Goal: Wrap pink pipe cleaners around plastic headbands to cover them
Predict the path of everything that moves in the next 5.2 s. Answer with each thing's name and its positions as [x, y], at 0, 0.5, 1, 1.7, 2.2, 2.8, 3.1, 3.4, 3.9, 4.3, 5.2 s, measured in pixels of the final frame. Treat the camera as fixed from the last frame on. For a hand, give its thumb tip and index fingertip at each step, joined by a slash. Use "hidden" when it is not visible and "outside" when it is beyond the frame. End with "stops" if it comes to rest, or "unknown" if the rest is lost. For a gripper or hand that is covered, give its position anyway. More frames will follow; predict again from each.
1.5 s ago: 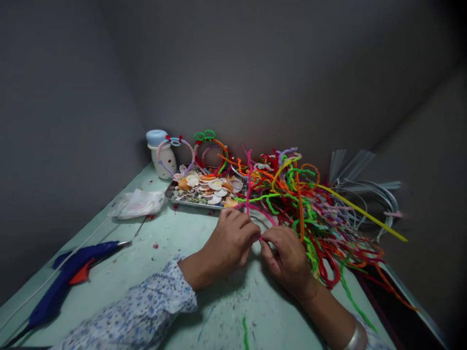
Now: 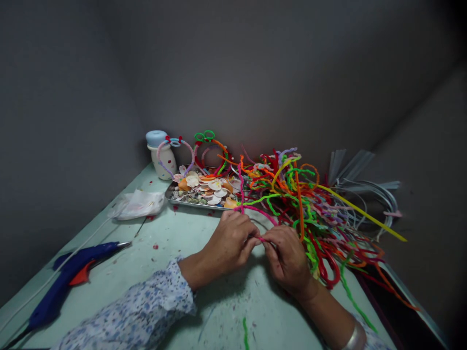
pink pipe cleaner: [242, 202] [243, 203] [243, 203] [243, 194] [245, 201] [247, 198] [246, 198] [247, 220] [249, 207] stops
plastic headband partly wrapped in pink: [261, 213] [262, 211] [261, 211] [263, 218] [265, 220] [263, 212] [264, 215] [268, 211] [262, 245] [264, 245] [265, 269]
left hand: [260, 240]/[258, 240] [261, 242]/[257, 240] [261, 240]/[255, 239] [265, 238]/[255, 213] [256, 236]/[256, 213] [247, 228]/[254, 225] [262, 243]/[263, 232] [244, 223]/[255, 219] [223, 194]/[226, 191] [227, 182]/[244, 189] [250, 220]/[251, 216]
right hand: [268, 244]/[261, 242] [268, 243]/[262, 241] [266, 245]/[260, 240] [268, 242]/[262, 239] [274, 242]/[269, 238] [274, 243]/[269, 239] [277, 238]/[272, 234] [277, 243]/[271, 240] [301, 226]/[296, 229] [303, 194]/[305, 203] [284, 207]/[287, 212]

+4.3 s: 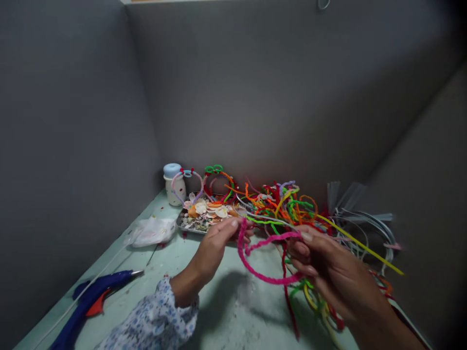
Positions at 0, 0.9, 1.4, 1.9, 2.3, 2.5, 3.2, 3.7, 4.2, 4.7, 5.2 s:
pink pipe cleaner: [255, 246] [255, 242] [240, 229] [264, 245] [262, 249] [263, 250] [207, 270] [206, 270] [207, 271] [208, 269] [214, 257]
plastic headband partly wrapped in pink: [271, 280] [274, 303] [269, 287] [273, 266] [266, 275] [266, 276] [255, 237] [251, 243] [259, 237] [259, 251] [272, 278]
left hand: [238, 220]/[252, 225] [259, 253]/[259, 249] [232, 230]/[238, 217] [265, 251]/[267, 252] [260, 247]/[260, 253] [262, 248]/[262, 253] [260, 250]/[256, 260] [260, 251]/[259, 260] [260, 253]/[257, 262] [256, 256]/[259, 252] [258, 256]/[265, 248]
right hand: [301, 234]/[303, 241] [287, 243]/[290, 247] [286, 232]/[290, 243] [272, 243]/[270, 250] [266, 250]/[261, 252] [267, 251]/[263, 255] [268, 256]/[262, 257] [266, 255]/[260, 251] [267, 257]/[261, 257] [268, 253]/[263, 253] [267, 249]/[264, 255]

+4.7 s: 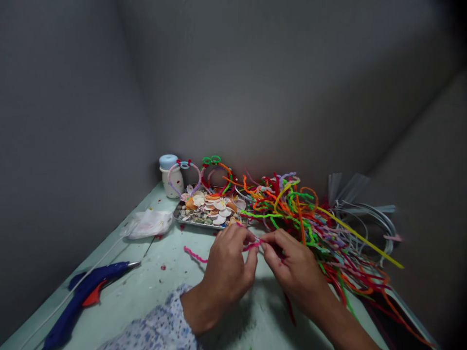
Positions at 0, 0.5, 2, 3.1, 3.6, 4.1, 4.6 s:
pink pipe cleaner: [204, 261] [210, 249] [202, 249] [207, 238] [215, 219] [218, 219] [225, 208]
plastic headband partly wrapped in pink: [257, 243] [269, 270] [268, 287] [269, 267] [266, 256] [264, 264] [264, 263]
left hand: [253, 247]/[256, 244] [256, 248]/[263, 240] [257, 256]/[257, 257] [265, 248]/[266, 248] [268, 256]/[260, 259] [265, 253]/[259, 258] [264, 248]/[258, 258]
right hand: [266, 244]/[261, 244] [265, 240]/[261, 246] [265, 259]/[266, 267] [268, 250]/[266, 253] [266, 255]/[263, 259] stops

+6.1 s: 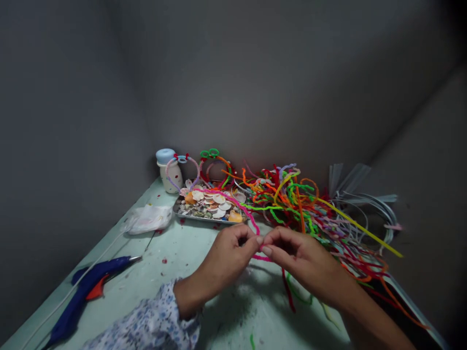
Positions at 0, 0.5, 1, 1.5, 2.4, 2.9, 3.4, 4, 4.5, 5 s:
pink pipe cleaner: [230, 198] [236, 205] [232, 201] [238, 195] [241, 195] [242, 215] [230, 212] [212, 225] [217, 222] [218, 222]
plastic headband partly wrapped in pink: [263, 259] [260, 255] [257, 252] [260, 258] [267, 254] [268, 247] [269, 240] stops
left hand: [260, 237]/[253, 251] [262, 235]/[256, 251] [258, 240]/[248, 253] [254, 229]/[258, 236] [266, 239]/[271, 236] [262, 239]/[267, 239] [265, 238]/[270, 236] [264, 238]/[268, 238] [263, 238]/[266, 244] [262, 238]/[264, 245]
right hand: [263, 246]/[261, 251] [264, 245]/[260, 250] [262, 250]/[258, 253] [268, 239]/[267, 243] [274, 240]/[266, 247] [272, 242]/[263, 247] stops

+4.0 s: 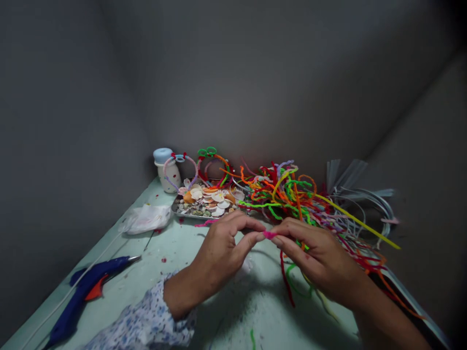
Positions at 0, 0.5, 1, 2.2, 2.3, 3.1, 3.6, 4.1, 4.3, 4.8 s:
pink pipe cleaner: [212, 223] [216, 219] [218, 219] [248, 224] [248, 224] [242, 218] [255, 226] [203, 238] [199, 251] [260, 232]
plastic headband partly wrapped in pink: [267, 235] [266, 237] [266, 237] [266, 244] [266, 245] [267, 248] [269, 248] [263, 248] [262, 241] [250, 219]
left hand: [264, 234]/[267, 234] [262, 234]/[265, 239] [261, 234]/[264, 240] [234, 220]/[240, 205] [234, 221]/[241, 210] [228, 213]/[231, 219] [248, 227]/[258, 225] [258, 226]/[259, 234] [259, 227]/[257, 236] [260, 229]/[256, 241]
right hand: [275, 240]/[266, 243] [273, 240]/[265, 246] [274, 239]/[264, 244] [283, 223]/[279, 227] [284, 223]/[279, 227] [288, 219]/[283, 224] [280, 220]/[274, 223] [267, 233]/[261, 233] [266, 233]/[261, 233] [266, 236]/[260, 237]

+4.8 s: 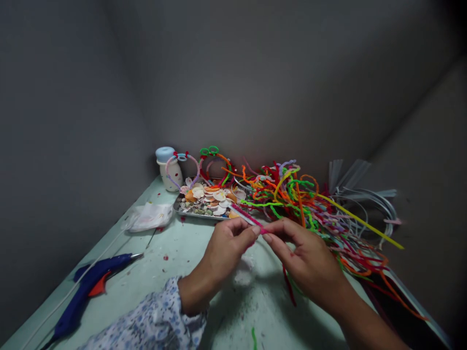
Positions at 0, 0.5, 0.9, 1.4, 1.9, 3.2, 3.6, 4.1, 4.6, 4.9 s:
pink pipe cleaner: [261, 230] [261, 231] [248, 247] [246, 249] [242, 256] [207, 196] [255, 167] [246, 171] [267, 190] [260, 187]
plastic headband partly wrapped in pink: [251, 218] [257, 216] [259, 212] [261, 211] [261, 210] [263, 247] [267, 250] [266, 251] [259, 236] [256, 237]
left hand: [262, 227]/[257, 239] [262, 227]/[259, 239] [261, 228]/[257, 240] [260, 229]/[253, 243] [259, 229]/[253, 241] [258, 235]/[258, 238] [250, 222]/[250, 212] [264, 232]/[263, 232] [269, 240]/[261, 240] [270, 239]/[264, 241]
right hand: [267, 234]/[262, 235] [269, 235]/[263, 236] [268, 236]/[262, 235] [268, 236]/[261, 238] [267, 237]/[261, 239] [266, 238]/[261, 244] [274, 225]/[270, 230] [270, 233]/[265, 239] [271, 239]/[267, 246] [272, 238]/[267, 244]

